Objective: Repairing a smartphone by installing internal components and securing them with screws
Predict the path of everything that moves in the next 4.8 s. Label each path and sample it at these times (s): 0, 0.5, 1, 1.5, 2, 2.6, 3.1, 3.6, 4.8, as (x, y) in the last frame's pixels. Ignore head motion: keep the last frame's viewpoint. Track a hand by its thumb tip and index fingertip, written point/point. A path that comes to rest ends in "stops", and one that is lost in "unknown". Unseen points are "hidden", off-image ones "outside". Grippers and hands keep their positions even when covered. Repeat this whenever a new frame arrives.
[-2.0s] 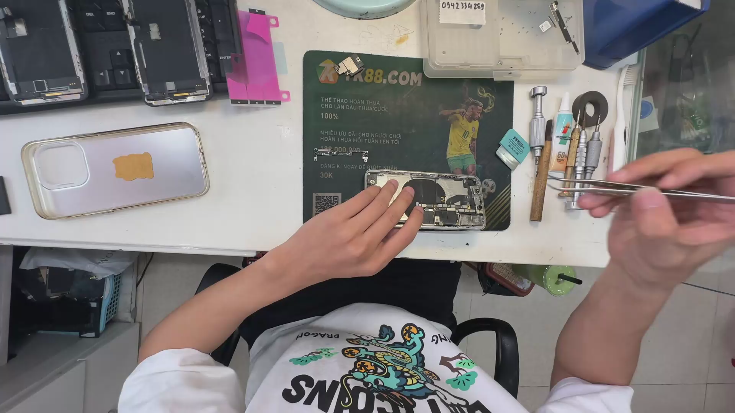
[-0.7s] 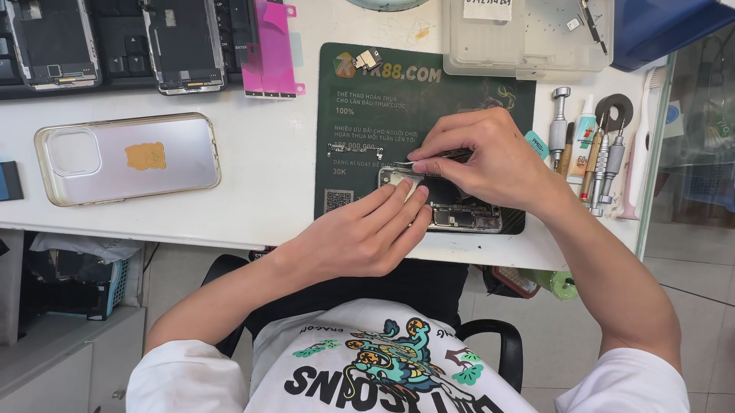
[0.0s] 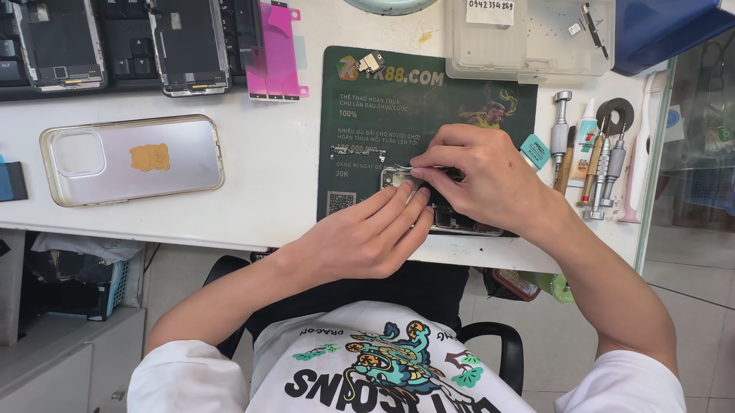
right hand: (415, 168)/(413, 167) (420, 165)/(417, 171) (424, 164)/(422, 171) (424, 168)/(413, 163) (432, 166)/(424, 168) (428, 167)/(425, 173) (427, 167)/(426, 173) (424, 166)/(425, 172) (421, 165)/(418, 175)

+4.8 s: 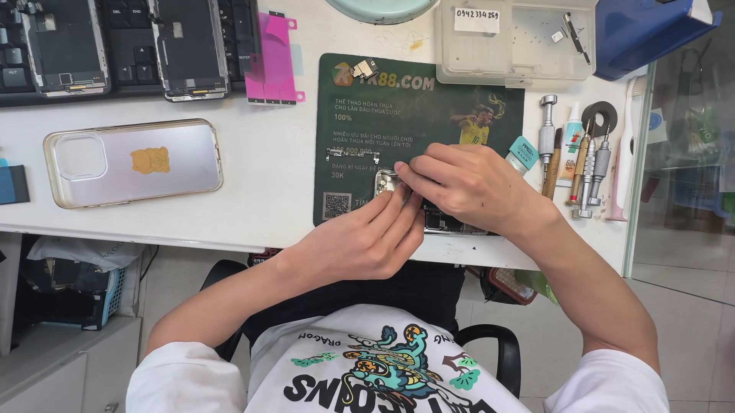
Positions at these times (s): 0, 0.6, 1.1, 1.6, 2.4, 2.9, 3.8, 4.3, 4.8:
open smartphone chassis: (434, 203) (434, 204) (434, 204) (433, 205) (440, 229) (435, 222) stops
curved metal tweezers: hidden (423, 156) (421, 163) (426, 151) hidden hidden (609, 197) stops
wooden-handled scraper blade: (551, 171) (551, 171) (551, 171) (551, 171) (551, 171) (576, 201) (518, 200) (514, 199) (494, 200)
left hand: (407, 229)/(418, 211) (408, 234)/(418, 213) (408, 233)/(416, 219) (414, 229)/(415, 219) (423, 208)/(421, 220) (415, 212)/(416, 214) (412, 217)/(425, 210) stops
right hand: (414, 166)/(412, 175) (413, 152)/(401, 160) (411, 164)/(395, 177) (417, 153)/(407, 153) (606, 165)/(573, 157) (568, 208)/(569, 199) (500, 199)/(495, 194) (497, 195)/(492, 191) (480, 195)/(474, 191)

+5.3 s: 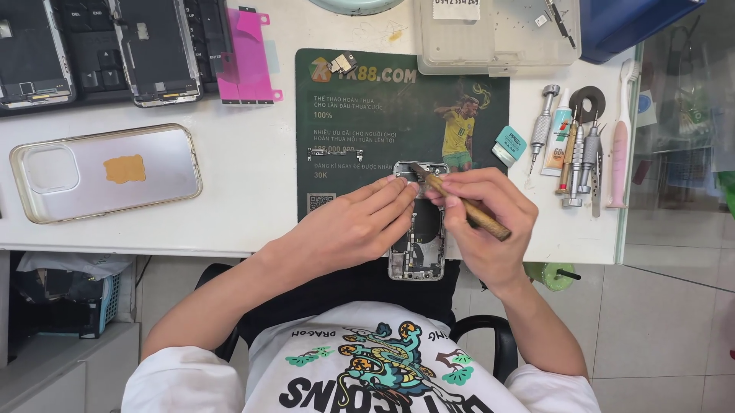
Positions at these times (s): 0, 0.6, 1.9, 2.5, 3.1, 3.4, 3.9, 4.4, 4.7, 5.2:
open smartphone chassis: (418, 221) (419, 221) (418, 217) (421, 213) (424, 161) (430, 162) (439, 154) (444, 153) (508, 136) (447, 151)
wooden-handled scraper blade: (462, 202) (462, 199) (531, 200) (625, 144) (612, 162) stops
left hand: (398, 214)/(410, 204) (398, 213)/(411, 203) (395, 206)/(411, 197) (385, 227)/(452, 199) (431, 198)/(408, 118) (426, 208)/(409, 145) (414, 192)/(416, 148) (418, 197)/(425, 176) (340, 170)/(330, 216) (319, 172)/(308, 180)
right hand: (451, 192)/(446, 190) (452, 190)/(445, 187) (518, 182)/(516, 176) (596, 164)/(611, 150) (505, 197)/(505, 181) (494, 196)/(494, 180) (465, 214)/(452, 195) (460, 206)/(455, 190) (523, 196)/(515, 179) (477, 202)/(470, 184)

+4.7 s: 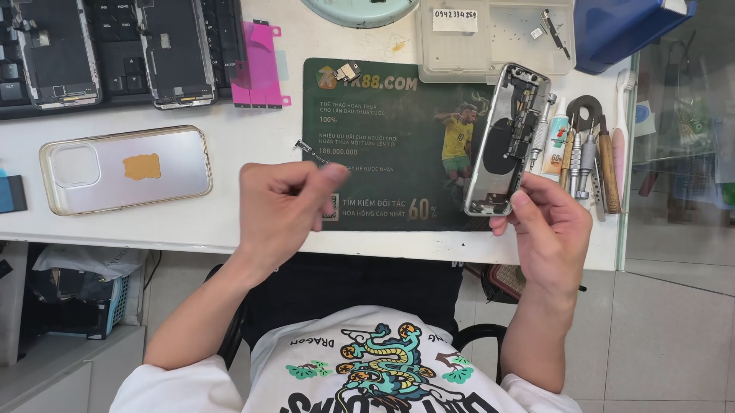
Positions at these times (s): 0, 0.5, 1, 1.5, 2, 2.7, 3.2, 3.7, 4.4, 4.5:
open smartphone chassis: (508, 141) (449, 155) (414, 157) stops
small speaker module: (348, 71) (348, 71) (348, 71) (348, 71) (346, 72) (416, 137) (422, 199) stops
left hand: (343, 165)/(332, 210) (324, 170)/(313, 177) (378, 206)/(370, 197) (388, 210)/(378, 200) (393, 208)/(384, 193) (399, 206)/(393, 191) (395, 207)/(401, 199) (391, 209)/(400, 203) (385, 205)/(399, 204) (385, 205)/(399, 204)
right hand: (522, 198)/(514, 181) (477, 203)/(469, 185) (450, 200)/(447, 177) (451, 173)/(449, 151) (375, 72)/(367, 81) (427, 137)/(414, 122) (439, 200)/(434, 205) (434, 199)/(427, 202) stops

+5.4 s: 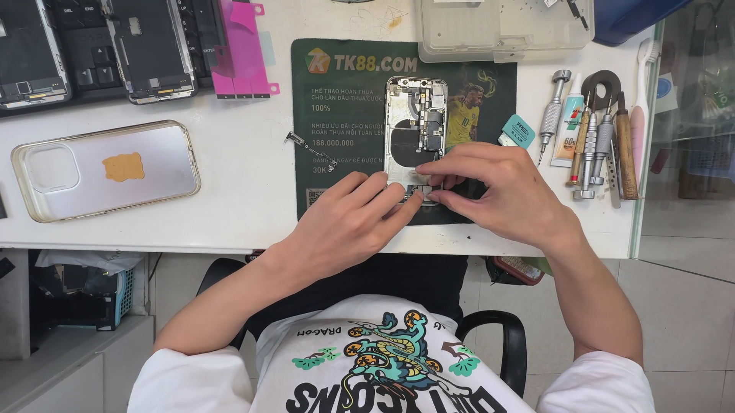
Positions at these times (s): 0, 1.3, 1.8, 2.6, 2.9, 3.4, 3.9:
small speaker module: (421, 193) (426, 194) (425, 195) (425, 194) (424, 195) (474, 172) (476, 174)
left hand: (401, 207)/(410, 203) (395, 203)/(412, 199) (395, 203)/(404, 202) (394, 199)/(403, 200) (399, 200)/(402, 197) (405, 192)/(407, 189) (409, 194)/(398, 196)
right hand: (434, 191)/(422, 179) (436, 201)/(434, 189) (438, 197)/(437, 192) (434, 196)/(434, 184) (432, 195)/(436, 187) (480, 170)/(488, 167) (633, 136)/(634, 143)

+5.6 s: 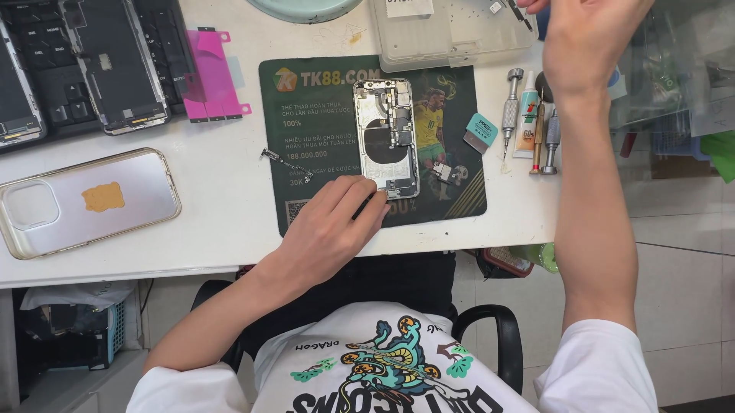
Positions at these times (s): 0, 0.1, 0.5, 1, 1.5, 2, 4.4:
silver precision screwdriver: hidden hidden (615, 27) (611, 59) (605, 54) (607, 56) hidden

